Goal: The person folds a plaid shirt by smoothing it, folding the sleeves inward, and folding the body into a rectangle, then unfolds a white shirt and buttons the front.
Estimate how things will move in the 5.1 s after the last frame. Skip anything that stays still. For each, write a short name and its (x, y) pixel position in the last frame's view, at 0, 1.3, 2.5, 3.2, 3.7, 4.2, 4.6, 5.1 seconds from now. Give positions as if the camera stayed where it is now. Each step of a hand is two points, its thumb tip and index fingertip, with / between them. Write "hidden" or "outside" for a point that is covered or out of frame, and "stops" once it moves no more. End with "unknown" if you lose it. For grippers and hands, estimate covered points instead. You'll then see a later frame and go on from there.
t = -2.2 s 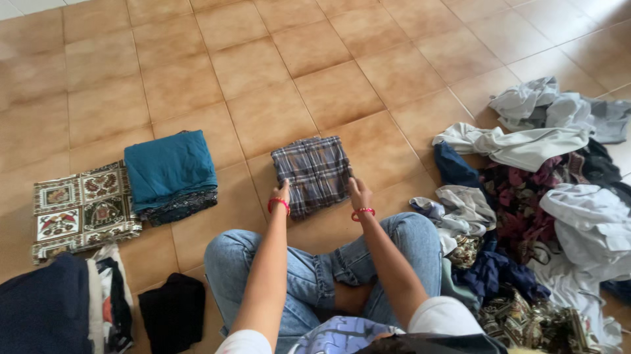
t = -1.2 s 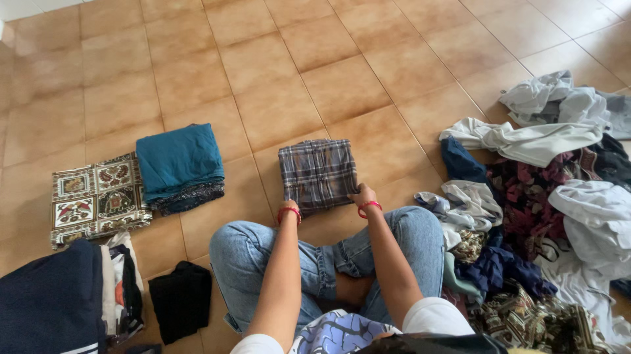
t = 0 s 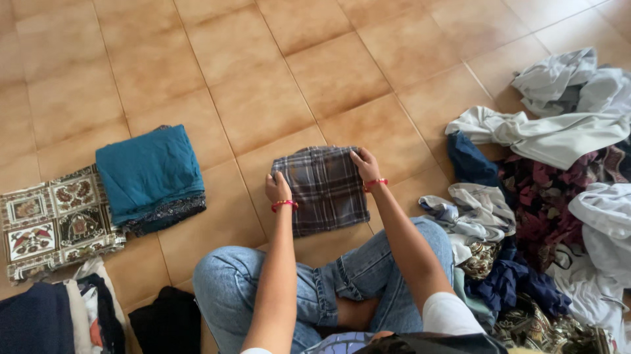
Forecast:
plaid shirt: (320, 189) (323, 190) (332, 199) (324, 192) stops
left hand: (276, 169)/(275, 177) (328, 185)/(309, 177) (295, 177)/(293, 186) (288, 181)/(283, 187) (297, 214)/(289, 211) (349, 225)/(357, 218) (352, 220)/(354, 219) (355, 221)/(354, 217)
right hand: (350, 152)/(348, 154) (340, 188)/(339, 181) (355, 169)/(363, 163) (355, 168)/(360, 160) (368, 199)/(374, 185) (363, 211)/(356, 205) (363, 220)/(358, 215) (363, 210)/(361, 206)

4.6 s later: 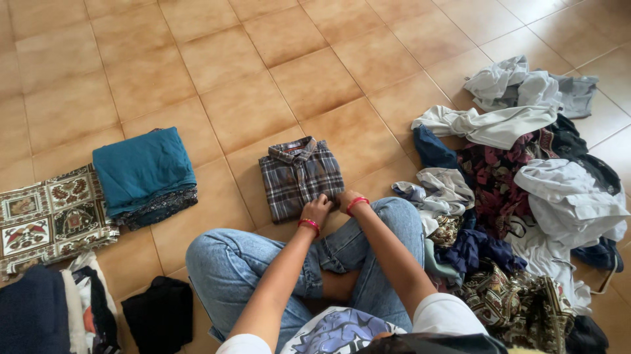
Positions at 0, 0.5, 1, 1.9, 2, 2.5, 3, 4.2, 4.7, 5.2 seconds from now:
plaid shirt: (302, 180) (299, 180) (298, 180) (301, 181) (301, 181) (301, 180) (300, 182) (297, 179) (304, 189) (302, 195)
left hand: (329, 205)/(331, 204) (332, 205)/(331, 201) (331, 201)/(330, 200) (331, 206)/(326, 203) (330, 207)/(326, 203) (324, 203)/(312, 200) (276, 191)/(260, 195) (305, 197)/(288, 184) (281, 199)/(267, 207) (275, 201)/(276, 195)
right hand: (340, 206)/(336, 203) (339, 196)/(337, 193) (338, 198)/(334, 194) (333, 206)/(334, 201) (337, 201)/(336, 198) (350, 189)/(351, 179) (328, 173)/(334, 173) (302, 177)/(316, 156) (329, 173)/(345, 175) (329, 188)/(323, 191)

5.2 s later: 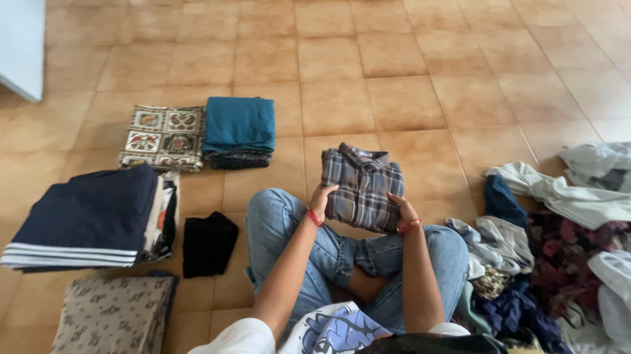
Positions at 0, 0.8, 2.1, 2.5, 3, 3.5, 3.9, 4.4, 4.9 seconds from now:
plaid shirt: (362, 189) (360, 193) (272, 149) (105, 167) (95, 201) (110, 200) stops
left hand: (336, 185)/(338, 182) (336, 182)/(342, 184) (239, 161)/(249, 156) (77, 190)/(93, 177) (100, 212)/(53, 237) (125, 203)/(79, 197) (223, 166)/(196, 147) (353, 187)/(354, 162) (355, 195)/(352, 179)
right hand: (387, 192)/(381, 194) (386, 199)/(378, 199) (372, 194)/(365, 193) (367, 198)/(366, 197) (362, 201)/(361, 199) (365, 198)/(365, 197) (369, 202)/(369, 198) (456, 208)/(456, 204) (446, 210)/(454, 211)

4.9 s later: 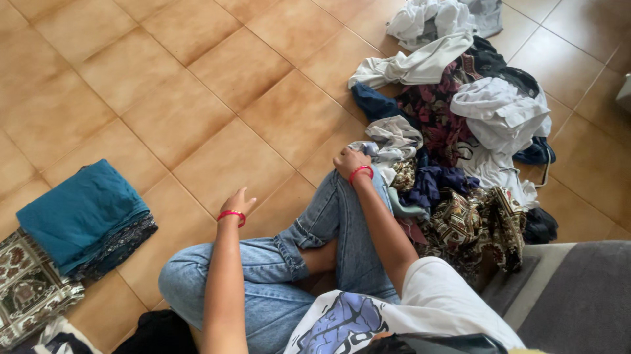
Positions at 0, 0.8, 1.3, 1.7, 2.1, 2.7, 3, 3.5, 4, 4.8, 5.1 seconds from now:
white button-up shirt: (500, 112) (500, 112) (500, 112) (500, 112) (513, 106) (319, 156) (306, 160) (270, 167) (287, 162) (215, 203) (260, 201)
left hand: (256, 198)/(244, 185) (257, 197)/(247, 187) (258, 199)/(247, 189) (260, 199)/(249, 190) (259, 200)/(249, 191) (265, 198)/(254, 191) (261, 177)/(253, 171) (131, 207)/(146, 204) (275, 198)/(278, 187) (105, 167)/(94, 168) (183, 184)/(179, 190)
right hand: (336, 158)/(343, 153) (375, 160)/(385, 153) (425, 154)/(433, 150) (437, 128)/(451, 121) (442, 109)/(475, 88) (232, 278)/(215, 258) (274, 217)/(266, 210) (351, 158)/(359, 151) (285, 199)/(267, 177) (270, 169)/(269, 162) (335, 126)/(332, 121)

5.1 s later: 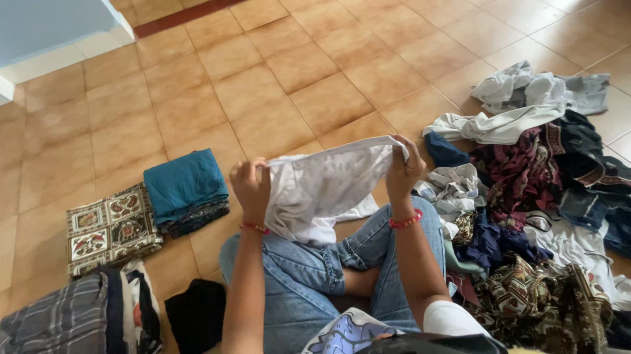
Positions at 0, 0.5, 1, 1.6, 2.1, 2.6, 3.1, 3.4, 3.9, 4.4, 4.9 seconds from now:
white button-up shirt: (320, 187) (319, 185) (323, 191) (319, 196) (327, 196) (327, 198) (328, 197) (323, 192) (314, 192) stops
left hand: (266, 162)/(261, 166) (267, 161)/(258, 158) (276, 182)/(279, 179) (275, 182)/(271, 178) (291, 189)/(283, 193) (289, 200)/(284, 194) (290, 199)/(284, 194) (280, 182)/(273, 179) (322, 195)/(326, 192) (315, 187)/(309, 190) (321, 193)/(314, 196)
right hand: (396, 142)/(395, 137) (378, 146)/(376, 147) (380, 162)/(380, 158) (369, 171)/(369, 168) (371, 170)/(373, 169) (369, 170)/(371, 171) (371, 168)/(372, 167) (367, 168)/(373, 166) (340, 198)/(330, 186) (331, 197)/(328, 192) (322, 202)/(321, 199)

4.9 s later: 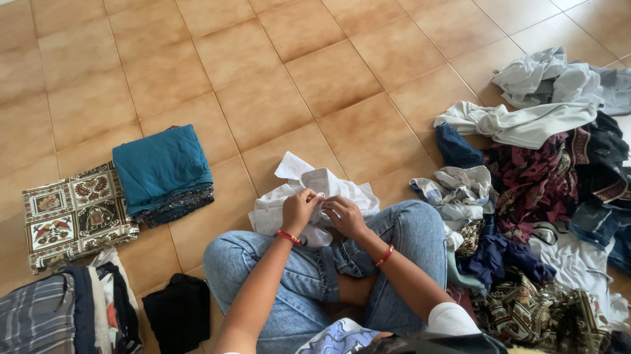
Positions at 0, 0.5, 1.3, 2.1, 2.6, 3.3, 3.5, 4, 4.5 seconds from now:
right hand: (326, 211)/(325, 207) (328, 209)/(326, 205) (330, 206)/(332, 200) (329, 202)/(331, 195) (329, 202)/(331, 195) (328, 202)/(330, 195) (330, 203)/(331, 198) (333, 204)/(331, 201) (349, 190)/(348, 189)

